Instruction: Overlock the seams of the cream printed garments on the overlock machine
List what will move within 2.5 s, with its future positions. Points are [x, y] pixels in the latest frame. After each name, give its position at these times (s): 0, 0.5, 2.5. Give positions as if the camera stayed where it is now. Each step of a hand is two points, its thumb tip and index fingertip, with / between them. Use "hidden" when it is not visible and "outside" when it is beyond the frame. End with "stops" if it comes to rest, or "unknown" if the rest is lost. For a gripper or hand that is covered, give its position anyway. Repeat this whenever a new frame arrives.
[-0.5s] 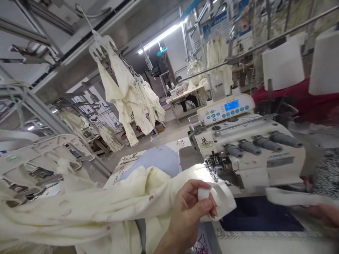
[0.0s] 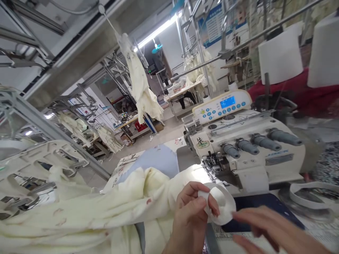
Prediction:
cream printed garment: [127, 205] [121, 205] [134, 199]
white elastic cuff loop: [218, 204] [207, 195] [210, 184]
left hand: [206, 201]/[207, 193] [209, 202]/[197, 172] [200, 170]/[198, 174]

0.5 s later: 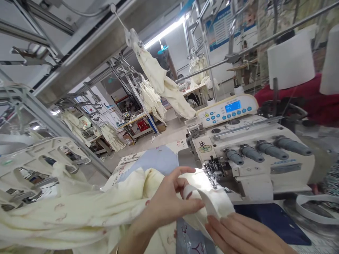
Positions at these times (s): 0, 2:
cream printed garment: [119, 205] [132, 199]
white elastic cuff loop: [207, 200] [210, 188]
left hand: [208, 208]/[197, 175] [201, 174]/[199, 178]

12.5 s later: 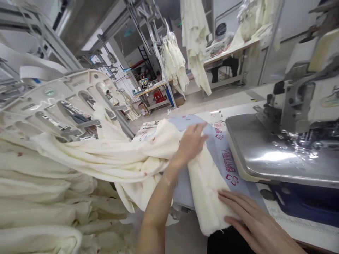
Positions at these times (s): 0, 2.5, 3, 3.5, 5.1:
cream printed garment: [159, 148] [193, 146] [187, 147] [193, 145] [196, 136]
white elastic cuff loop: hidden [330, 168] [319, 168] [313, 167] [323, 158]
left hand: [206, 138]/[206, 130] [312, 156]/[325, 163] [301, 150]/[304, 154] [289, 145]/[292, 150] [305, 150]/[301, 157]
right hand: [229, 216]/[220, 195] outside outside/[337, 190] unknown

